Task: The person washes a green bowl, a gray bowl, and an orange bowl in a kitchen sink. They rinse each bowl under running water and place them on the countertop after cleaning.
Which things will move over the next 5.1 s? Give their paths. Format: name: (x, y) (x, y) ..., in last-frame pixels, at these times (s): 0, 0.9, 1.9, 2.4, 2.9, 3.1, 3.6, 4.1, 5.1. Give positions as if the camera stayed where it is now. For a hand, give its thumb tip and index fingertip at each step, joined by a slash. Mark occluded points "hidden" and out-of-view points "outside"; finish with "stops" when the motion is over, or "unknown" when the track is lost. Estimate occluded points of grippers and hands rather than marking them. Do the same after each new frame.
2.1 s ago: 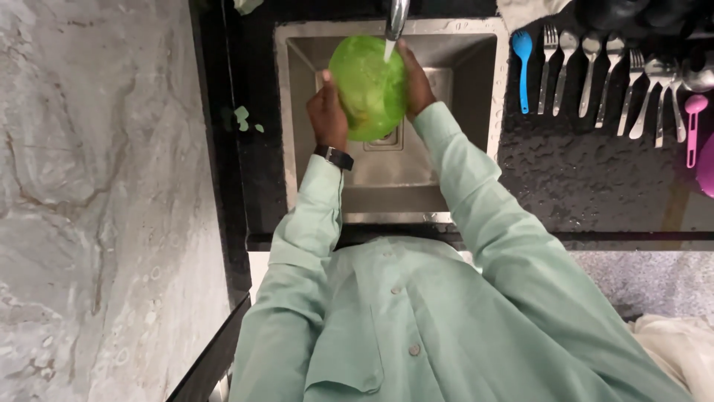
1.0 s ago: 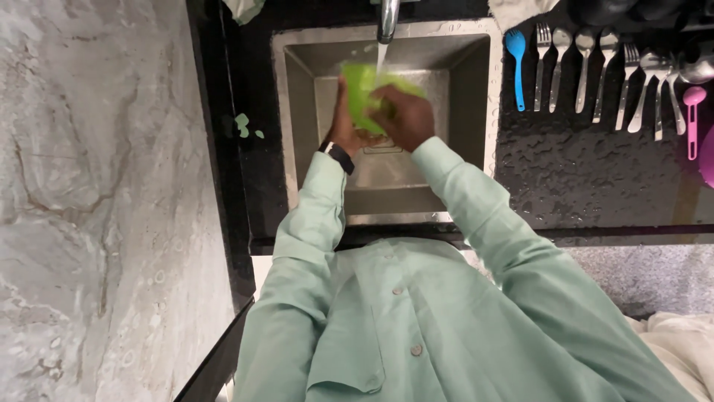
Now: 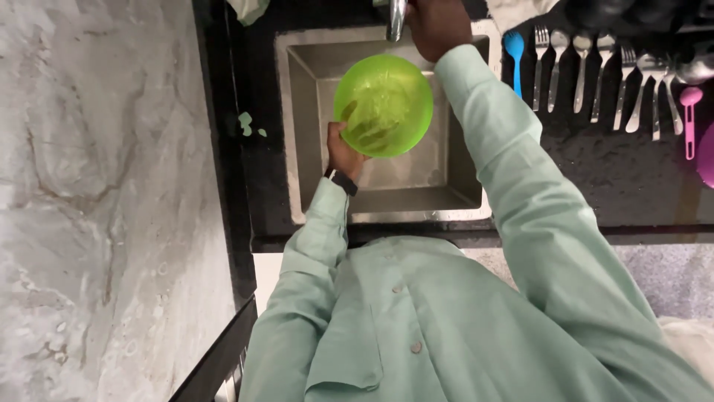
green plastic bowl: (384, 105) (373, 157) (401, 175) (415, 180) (399, 154) (392, 165) (405, 191) (504, 239) outside
left hand: (341, 123)/(358, 105) (359, 190)/(330, 140) (382, 200)/(366, 146) (390, 223)/(368, 166) (357, 192)/(330, 149) (341, 179)/(331, 153) (357, 185)/(350, 162) (433, 217)/(428, 194) outside

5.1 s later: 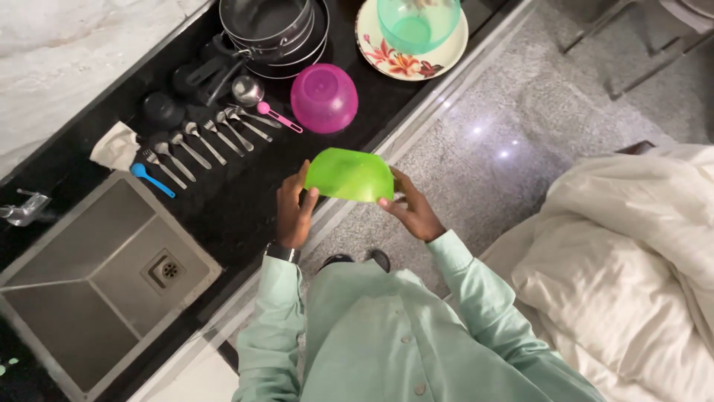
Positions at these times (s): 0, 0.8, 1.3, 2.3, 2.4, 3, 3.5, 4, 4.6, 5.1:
green plastic bowl: (349, 175) (314, 89) (280, 153) (295, 186) stops
gray translucent bowl: hidden outside outside outside outside outside (385, 46) (332, 249) (309, 384) (260, 392)
left hand: (315, 189)/(306, 162) (334, 122)/(275, 91) (307, 192)/(237, 174) (381, 83)/(367, 63) (395, 55)/(387, 34) outside (384, 82)/(368, 72) (323, 292)/(315, 271) (335, 375)/(327, 372) (298, 376)/(284, 370)
right hand: (380, 202)/(389, 167) (350, 119)/(340, 56) (329, 164)/(298, 123) (449, 56)/(448, 48) (469, 47)/(471, 39) (473, 48)/(477, 33) (441, 48)/(426, 31) (378, 254)/(374, 226) (342, 368)/(323, 365) (282, 395)/(266, 394)

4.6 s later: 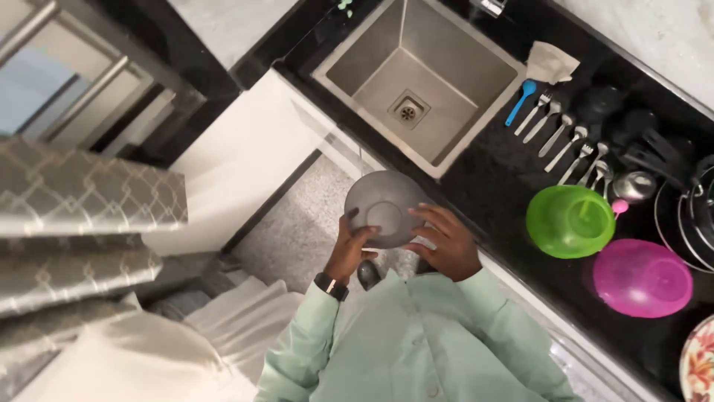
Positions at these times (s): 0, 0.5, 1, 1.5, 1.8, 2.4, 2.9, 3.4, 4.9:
gray translucent bowl: (385, 209) (360, 144) (379, 73) (403, 35) (393, 11) (404, 40) (442, 46) (444, 41) (429, 43)
small green soap piece: outside outside outside (357, 14) (374, 28) (407, 55) (448, 67) (448, 65) hidden
chrome faucet handle: (494, 6) (494, 6) (494, 6) (494, 6) outside outside outside outside outside
left hand: (370, 225)/(356, 207) (347, 172)/(342, 151) (366, 96)/(372, 100) (369, 45)/(377, 41) (371, 35)/(375, 29) (380, 56)/(385, 38) (412, 58)/(419, 35) (414, 54)/(419, 34) (399, 62)/(413, 22)
right hand: (406, 247)/(415, 230) (372, 177)/(379, 162) (360, 19)/(363, 3) outside outside (416, 4)/outside outside outside (397, 59)/(404, 32)

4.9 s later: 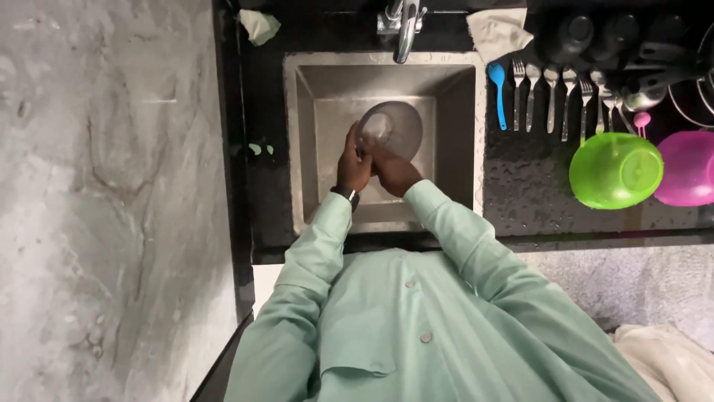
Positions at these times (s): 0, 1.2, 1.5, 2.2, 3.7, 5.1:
gray translucent bowl: (389, 132) (374, 146) (378, 147) (375, 148) (370, 161) (373, 156)
left hand: (366, 155)/(353, 121) (356, 163)/(341, 130) (360, 165)/(346, 132) (359, 159)/(341, 137) (347, 157)/(343, 142) (355, 173)/(347, 139)
right hand: (375, 163)/(362, 140) (387, 189)/(375, 165) (391, 181)/(377, 161) (385, 186)/(372, 180) (374, 209)/(357, 193) (395, 187)/(384, 163)

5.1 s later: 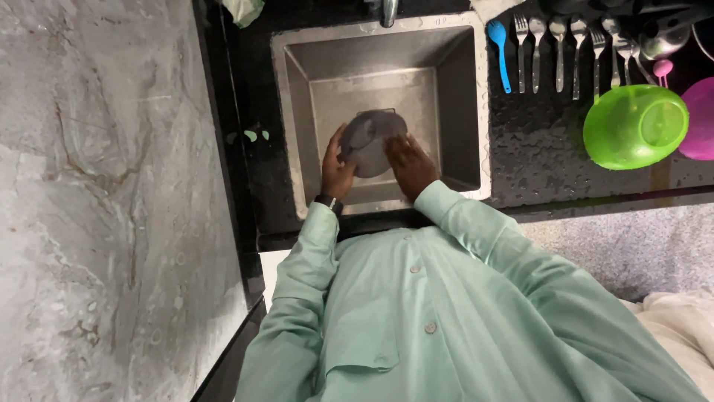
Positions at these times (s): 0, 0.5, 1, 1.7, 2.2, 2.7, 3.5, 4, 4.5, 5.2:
gray translucent bowl: (373, 142) (377, 136) (377, 129) (364, 128) (368, 168) (368, 148) (391, 131) (397, 127) (417, 167) (300, 116)
left hand: (355, 161)/(344, 126) (360, 152)/(347, 123) (376, 146)/(347, 117) (368, 140)/(337, 113) (354, 133)/(353, 147) (341, 143)/(339, 123) (358, 134)/(366, 126) (372, 146)/(374, 135) (390, 149)/(364, 113) (274, 142)/(265, 132)
right hand: (397, 172)/(384, 148) (384, 186)/(368, 159) (376, 176)/(370, 170) (380, 170)/(367, 164) (380, 139)/(355, 143) (389, 184)/(370, 180) (444, 113)/(432, 82) (438, 134)/(435, 83) (433, 108)/(377, 128) (361, 143)/(344, 149)

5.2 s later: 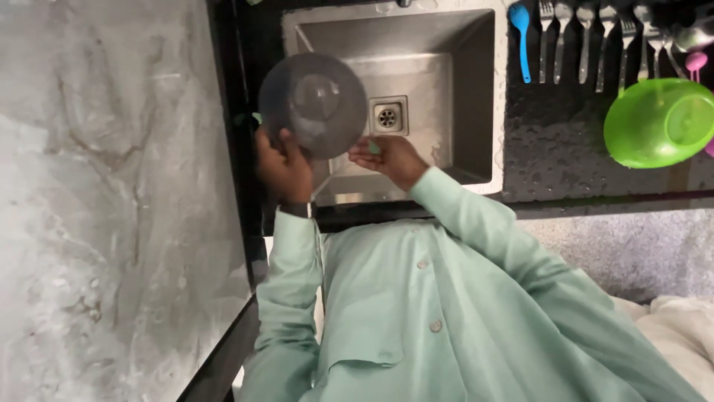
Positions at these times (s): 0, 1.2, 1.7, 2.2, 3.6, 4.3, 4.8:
gray translucent bowl: (312, 105) (307, 61) (365, 47) (376, 42) (359, 50) (389, 41) (373, 50)
small green soap piece: (374, 147) (258, 116) stops
left hand: (285, 130)/(276, 120) (293, 96)/(276, 77) (341, 74)/(329, 50) (351, 69)/(341, 48) (336, 76)/(325, 52) (373, 55)/(364, 49) (358, 39)/(349, 42)
right hand: (373, 135)/(355, 142) outside unknown

